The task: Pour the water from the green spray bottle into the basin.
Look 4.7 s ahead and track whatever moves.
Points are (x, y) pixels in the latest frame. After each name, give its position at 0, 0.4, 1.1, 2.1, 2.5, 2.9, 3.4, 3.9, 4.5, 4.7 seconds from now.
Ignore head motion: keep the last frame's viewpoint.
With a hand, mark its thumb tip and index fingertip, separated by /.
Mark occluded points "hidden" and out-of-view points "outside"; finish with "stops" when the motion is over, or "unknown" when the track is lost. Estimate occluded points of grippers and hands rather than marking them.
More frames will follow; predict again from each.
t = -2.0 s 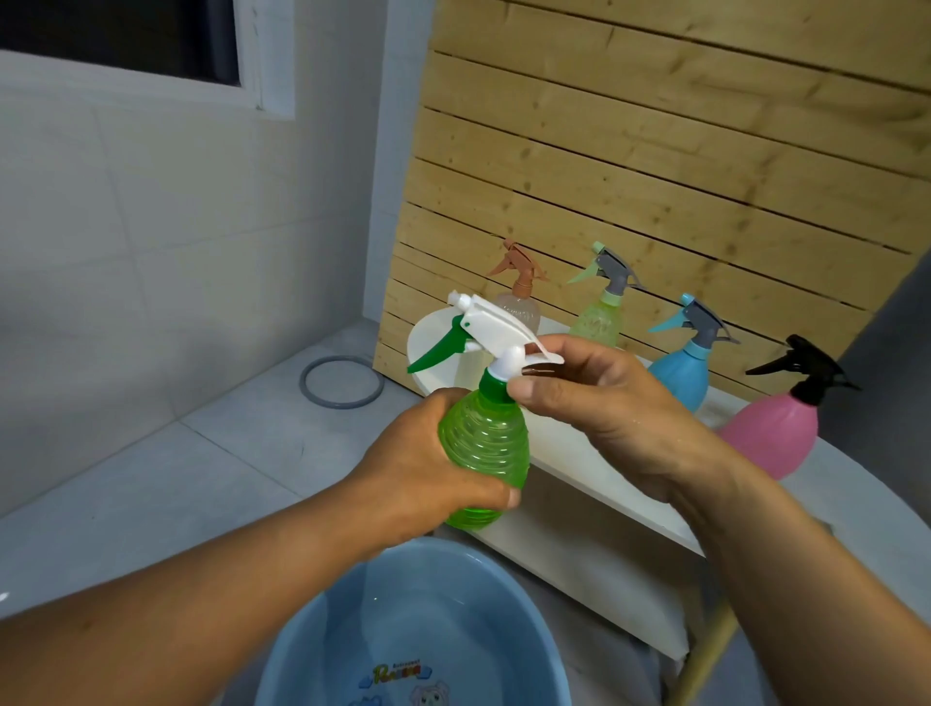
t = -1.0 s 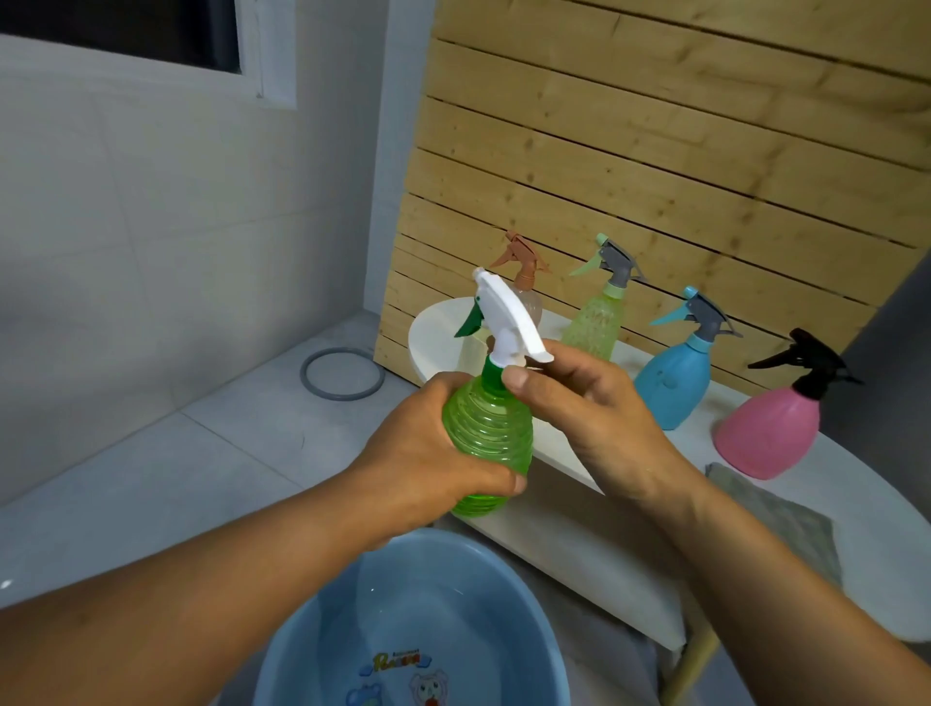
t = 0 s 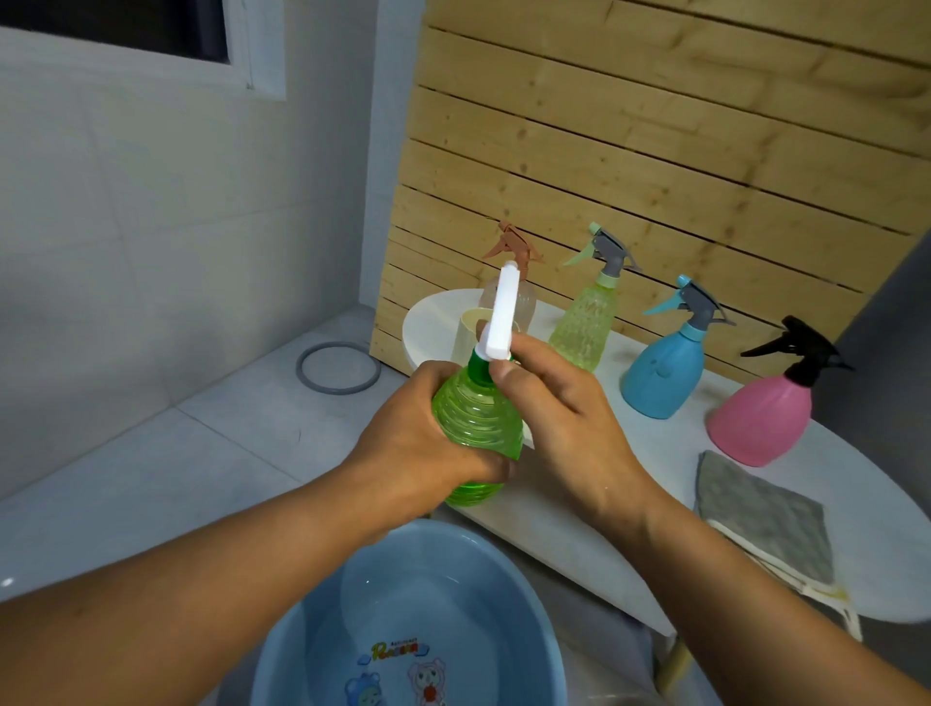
green ribbed spray bottle with white head: (479, 406) (478, 406) (518, 370) (636, 390) (653, 409) (714, 381) (919, 422) (844, 448) (841, 442) (850, 450)
left hand: (517, 471)/(485, 379) (520, 472)/(486, 378) (578, 431)/(524, 345) (663, 402)/(628, 385) (699, 460)/(654, 400) (777, 429)/(720, 371) (865, 489)/(843, 425) (835, 546)/(844, 511) (835, 551)/(825, 498) (836, 552)/(826, 499)
right hand: (493, 361)/(474, 333) (485, 366)/(472, 337) (535, 335)/(517, 318) (660, 363)/(660, 363) (687, 381)/(685, 361) (772, 324)/(770, 325) outside (916, 407)/(906, 397) (913, 404)/(903, 391) (924, 408)/(912, 394)

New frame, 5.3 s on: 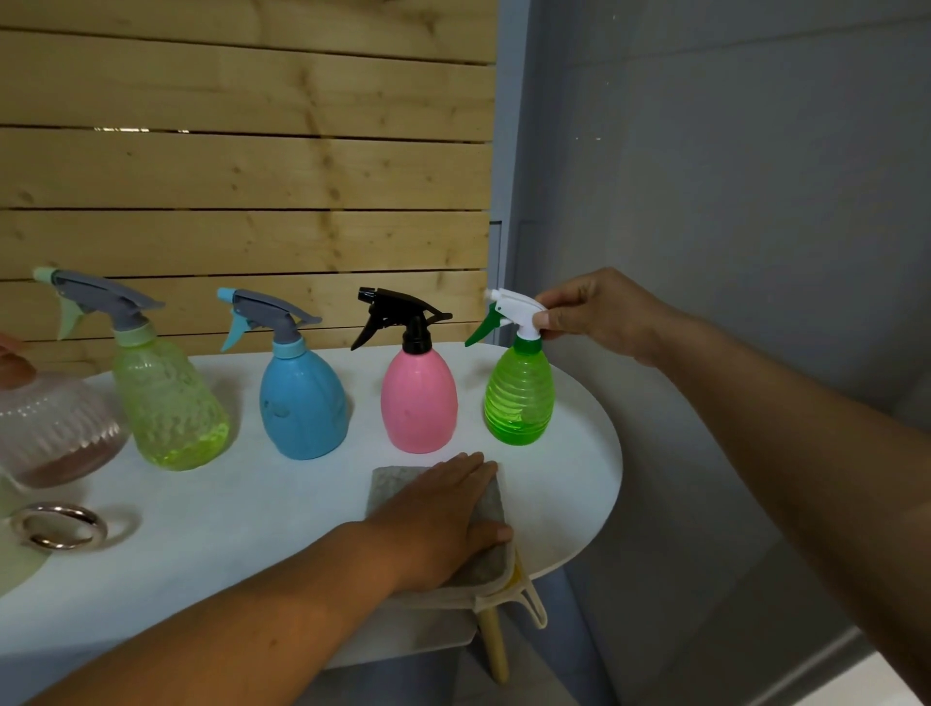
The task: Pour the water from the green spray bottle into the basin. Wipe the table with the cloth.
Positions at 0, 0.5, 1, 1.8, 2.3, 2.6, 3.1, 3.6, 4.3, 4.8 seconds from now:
gray folded cloth: (465, 560) (424, 522) (441, 521) (366, 529) (60, 552) (21, 568) (303, 525) (330, 534) (424, 523) (489, 506)
cream mug with gold ring handle: (15, 544) (15, 544) (15, 544) outside outside outside outside outside outside outside
left hand: (511, 522)/(500, 452) (261, 528)/(291, 482) outside outside outside outside (22, 537)/outside outside (410, 446)/(395, 339) (536, 336)/(537, 272)
right hand: (541, 326)/(530, 312) (350, 535)/(377, 538) (347, 540)/(413, 543) (282, 547)/(341, 474) outside/(30, 494) outside (241, 553)/(282, 497) (280, 557)/(311, 480) (397, 543)/(407, 501) (485, 521)/(482, 485)

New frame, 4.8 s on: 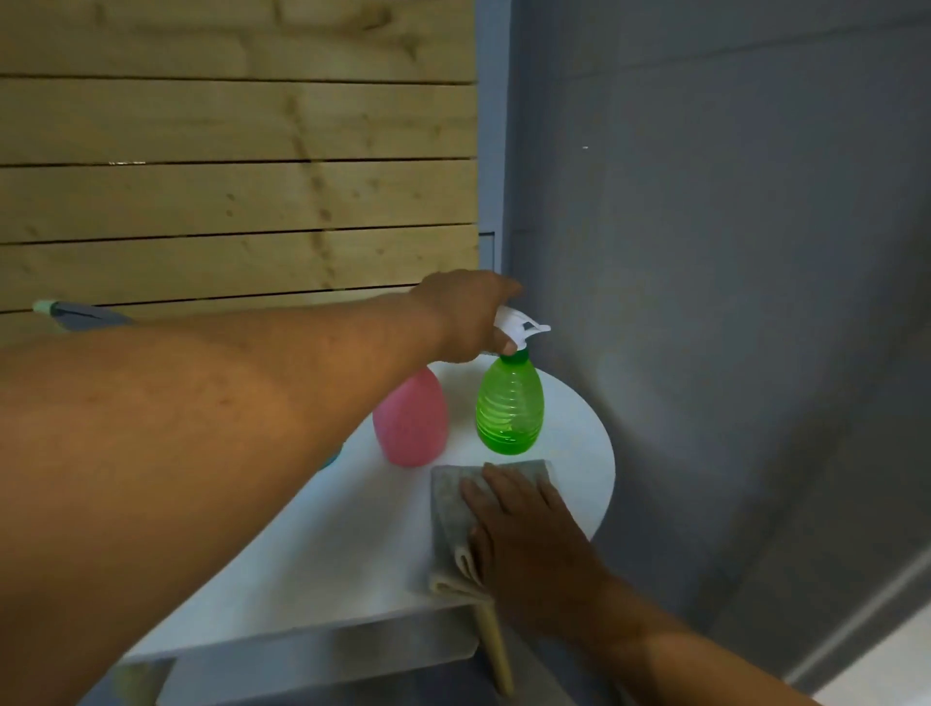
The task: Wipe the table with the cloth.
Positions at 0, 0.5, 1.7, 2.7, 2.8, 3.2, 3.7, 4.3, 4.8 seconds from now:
green ribbed spray bottle with white head: (511, 390) (517, 352) (504, 394) stops
gray folded cloth: (480, 517) (503, 486) (509, 523) (416, 471) (410, 449) (413, 497) (413, 550) (374, 556) (306, 444)
pink spray bottle with black head: (412, 415) (412, 415) (412, 415) (393, 370) (396, 359) (397, 382) (404, 397) stops
blue spray bottle with gray head: (294, 414) (294, 414) (294, 414) (294, 414) (294, 414) (294, 414) (294, 414) (292, 411) (266, 338)
left hand: (517, 347)/(518, 284) (526, 298)/(519, 279) (519, 337)/(505, 308) (390, 309)/(390, 296) (390, 295)/(391, 284) (394, 323)/(394, 311) (400, 344)/(399, 331) (263, 349)/(273, 335) (238, 262)/(245, 246)
right hand: (475, 532)/(473, 496) (483, 502)/(489, 479) (461, 556)/(476, 508) (362, 503)/(389, 479) (362, 471)/(380, 448) (366, 538)/(378, 505) (363, 582)/(373, 546) (318, 591)/(325, 547) (248, 450)/(281, 413)

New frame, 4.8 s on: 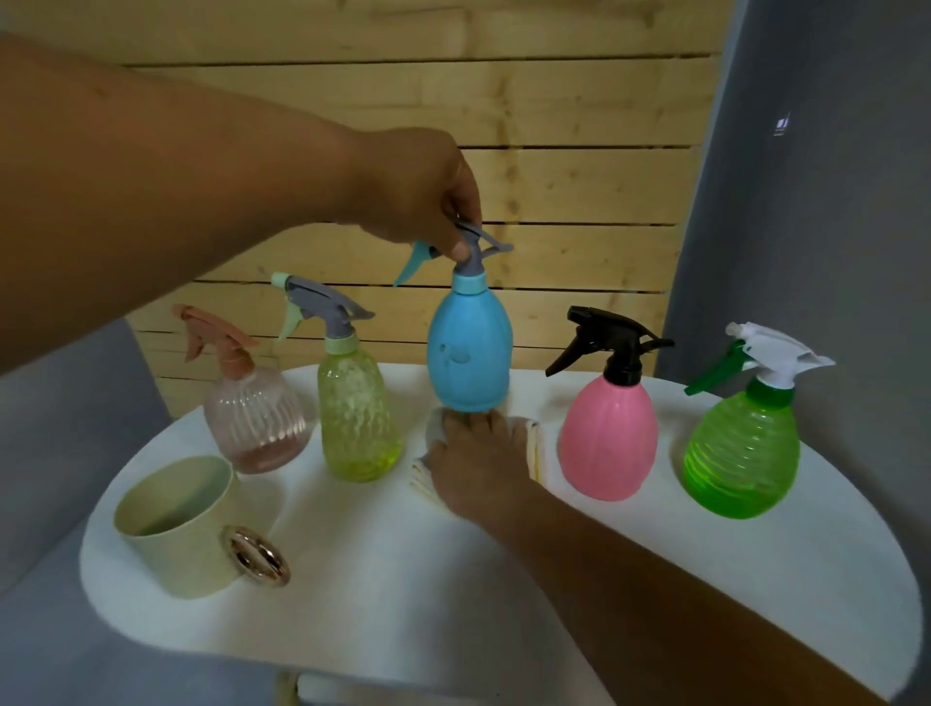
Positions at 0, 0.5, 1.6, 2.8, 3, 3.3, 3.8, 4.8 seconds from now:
gray folded cloth: (477, 454) (483, 602) (442, 588) (368, 487) (377, 578) (374, 586) (372, 591) (347, 601)
cream mug with gold ring handle: (185, 525) (185, 525) (185, 525) (185, 525) (185, 525) (185, 525) (185, 525) (218, 473)
blue spray bottle with gray head: (470, 335) (488, 414) (474, 413) stops
pale yellow-green spray bottle with gray head: (355, 400) (355, 400) (355, 400) (334, 356) (350, 386) (362, 397) (352, 401) (352, 401)
left hand: (466, 248)/(469, 231) (486, 329)/(490, 317) (385, 330)/(392, 265) (331, 271)/(340, 256) (344, 306)/(351, 291) (353, 319)/(361, 307) (335, 321)/(354, 250) (222, 510)/(167, 357)
right hand: (425, 451)/(449, 414) (427, 646)/(434, 574) (375, 617)/(387, 563) (327, 510)/(343, 480) (327, 591)/(334, 560) (321, 591)/(328, 567) (324, 587)/(332, 563) (287, 624)/(309, 583)

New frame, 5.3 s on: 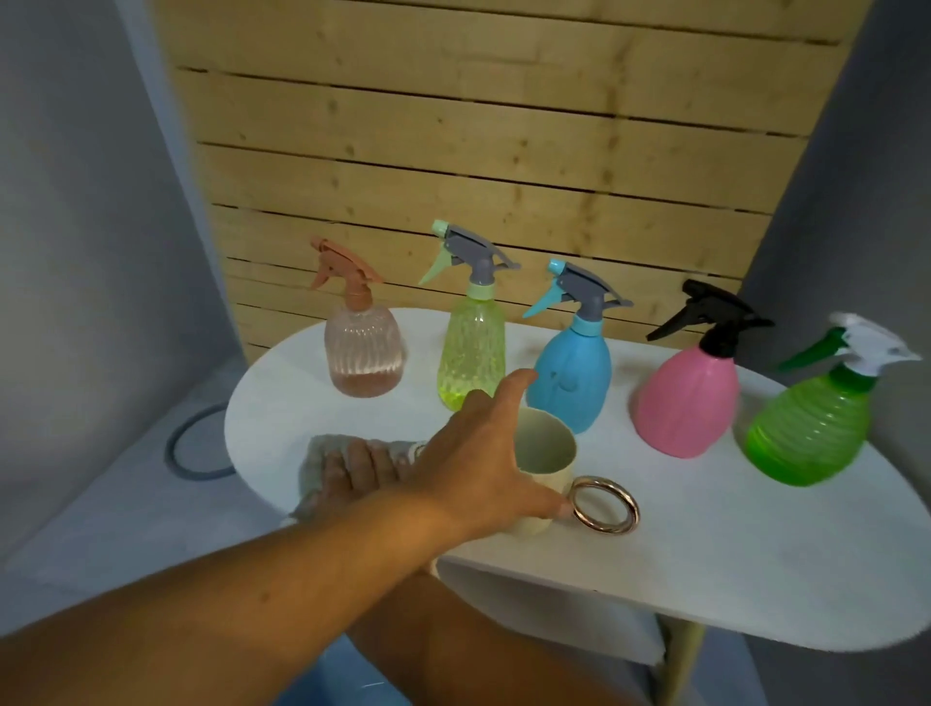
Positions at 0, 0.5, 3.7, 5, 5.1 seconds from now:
gray folded cloth: (425, 492) (395, 477) (335, 488) (613, 521) (609, 532)
cream mug with gold ring handle: (535, 466) (531, 472) (427, 402) (347, 438) (347, 438)
clear pinkish spray bottle with brown head: (364, 341) (361, 332) (394, 349) stops
left hand: (579, 507)/(538, 362) (404, 357)/(335, 319) (440, 443)/(452, 326) (529, 453)/(542, 385) (594, 508)/(609, 450)

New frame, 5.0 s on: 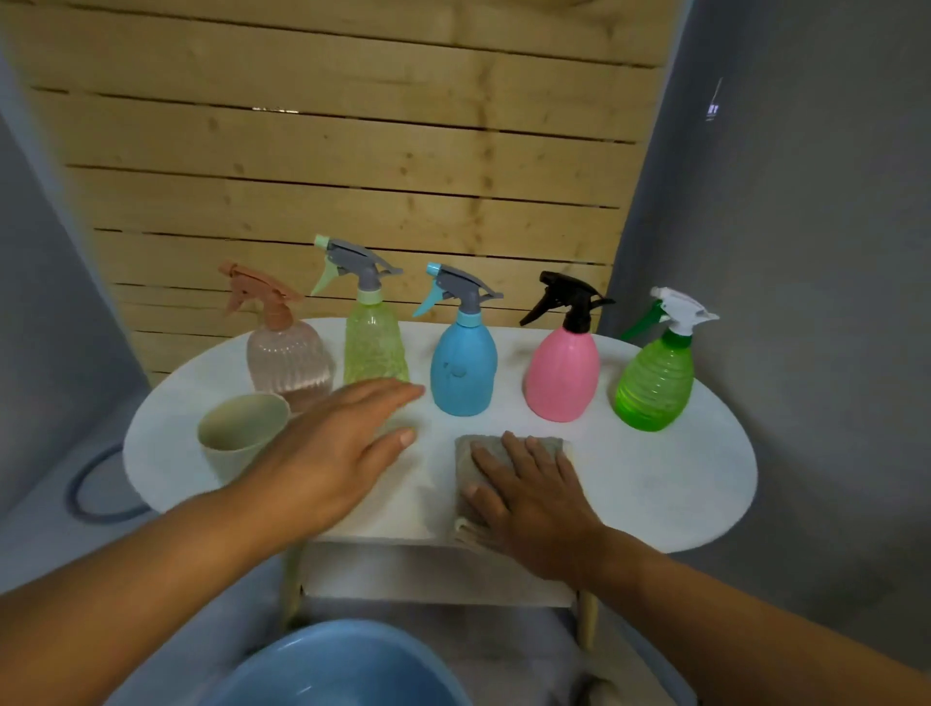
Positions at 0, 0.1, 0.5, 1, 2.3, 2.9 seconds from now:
gray folded cloth: (506, 483) (497, 491) (607, 485) (628, 480) (529, 505) (522, 509)
left hand: (411, 431)/(420, 373) (475, 471)/(488, 421) (595, 494)/(596, 439) (624, 524)/(626, 464) (502, 514)/(519, 453) (500, 455)/(480, 415)
right hand: (480, 525)/(479, 487) (487, 497)/(491, 470) (596, 482)/(589, 458) (641, 493)/(618, 447) (549, 576)/(543, 475) (553, 460)/(569, 437)

